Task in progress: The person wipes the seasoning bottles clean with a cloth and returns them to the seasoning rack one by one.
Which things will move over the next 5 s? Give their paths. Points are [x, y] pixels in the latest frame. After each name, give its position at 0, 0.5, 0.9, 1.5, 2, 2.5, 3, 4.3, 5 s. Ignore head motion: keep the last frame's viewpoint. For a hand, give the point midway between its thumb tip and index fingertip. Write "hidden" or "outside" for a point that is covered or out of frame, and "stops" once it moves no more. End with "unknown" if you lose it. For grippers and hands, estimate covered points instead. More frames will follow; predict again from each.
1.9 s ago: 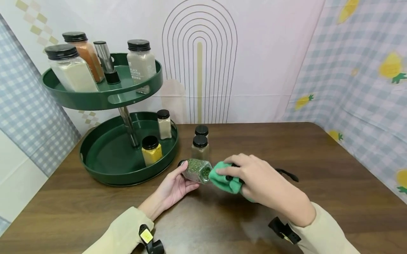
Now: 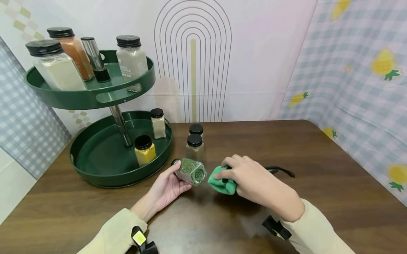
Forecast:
green herb jar with black lid: [190, 171] [189, 176] [190, 182] [124, 153] [109, 152] [113, 153] [127, 155] [135, 157] [134, 157]
green cleaning cloth with black trim: [226, 182] [235, 182] [243, 187] [251, 186] stops
left hand: [185, 162] [185, 162] [190, 170] [129, 144] [110, 139] [118, 146] [131, 149] [136, 153] [135, 153]
right hand: [229, 176] [234, 172] [221, 180] [161, 171] [134, 183] [151, 170] [150, 173] [160, 167] [157, 168]

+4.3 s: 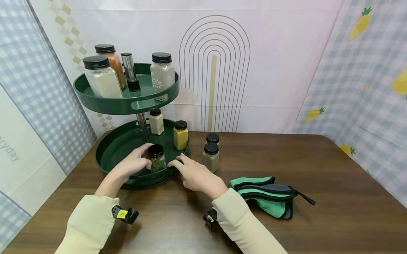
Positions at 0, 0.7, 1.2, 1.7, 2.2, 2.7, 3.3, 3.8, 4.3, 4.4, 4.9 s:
green cleaning cloth with black trim: [265, 195] [265, 195] [265, 195] [254, 195] [250, 193] [248, 192] [250, 189] [244, 179] [236, 183] [237, 182] [245, 180]
brown spice jar with black lid: [211, 157] [211, 157] [211, 157] [211, 157] [211, 159] [213, 161] [212, 168] [217, 188] [216, 188] [216, 188] [219, 186]
left hand: [157, 155] [156, 156] [152, 138] [201, 154] [209, 158] [211, 161] [213, 166] [224, 184] [225, 187] stops
right hand: [178, 171] [175, 171] [182, 168] [245, 188] [249, 191] [249, 190] [248, 177] [248, 169] [241, 176] [241, 176] [245, 173]

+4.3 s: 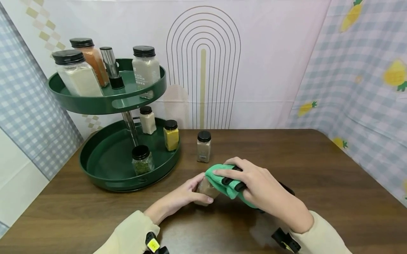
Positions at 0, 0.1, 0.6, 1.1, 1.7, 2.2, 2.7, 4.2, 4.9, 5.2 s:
green cleaning cloth with black trim: [228, 183] [229, 182] [237, 180] [249, 178] [230, 182] [239, 181] [248, 186] [245, 191] [242, 181] [239, 186]
right hand: [233, 176] [233, 176] [238, 173] [247, 168] [235, 175] [236, 171] [244, 176] [249, 187] [245, 172] [243, 177]

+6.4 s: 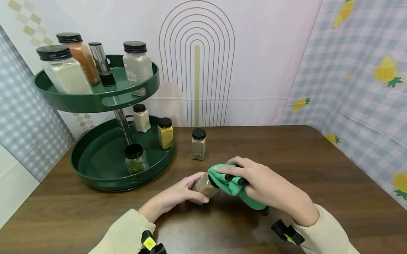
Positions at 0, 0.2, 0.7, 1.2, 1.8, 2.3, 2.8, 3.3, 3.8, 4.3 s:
green cleaning cloth with black trim: [233, 183] [236, 182] [245, 172] [225, 182] [239, 182] [235, 177] [230, 184] [237, 190] [245, 191] [230, 182]
right hand: [234, 173] [235, 173] [244, 166] [228, 174] [236, 172] [233, 165] [232, 176] [238, 183] [245, 185] [232, 171]

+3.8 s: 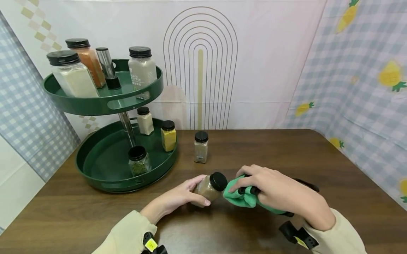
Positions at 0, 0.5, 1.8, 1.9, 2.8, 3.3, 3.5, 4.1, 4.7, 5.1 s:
green cleaning cloth with black trim: [246, 194] [232, 185] [238, 188] [240, 188] [233, 185] [243, 190] [243, 180] [232, 186] [246, 188] [228, 180]
right hand: [247, 188] [233, 174] [234, 172] [235, 173] [235, 176] [246, 181] [243, 173] [236, 182] [249, 184] [232, 172]

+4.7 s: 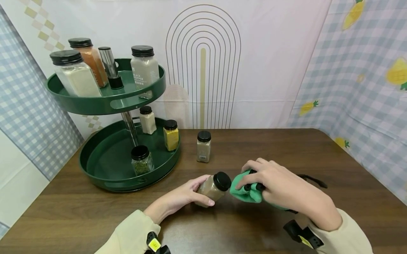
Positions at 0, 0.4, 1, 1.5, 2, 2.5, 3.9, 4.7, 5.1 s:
green cleaning cloth with black trim: [250, 188] [231, 180] [246, 184] [243, 178] [224, 184] [230, 202] [240, 207] [234, 190] [238, 209]
brown spice jar with black lid: [214, 188] [211, 189] [211, 187] [213, 185] [212, 186] [211, 180] [211, 184] [213, 187] [213, 183]
left hand: [218, 190] [218, 188] [216, 183] [212, 176] [211, 175] [208, 172] [209, 175] [210, 177] [209, 173]
right hand: [252, 184] [235, 172] [242, 170] [242, 163] [229, 180] [235, 197] [238, 196] [234, 183] [237, 200]

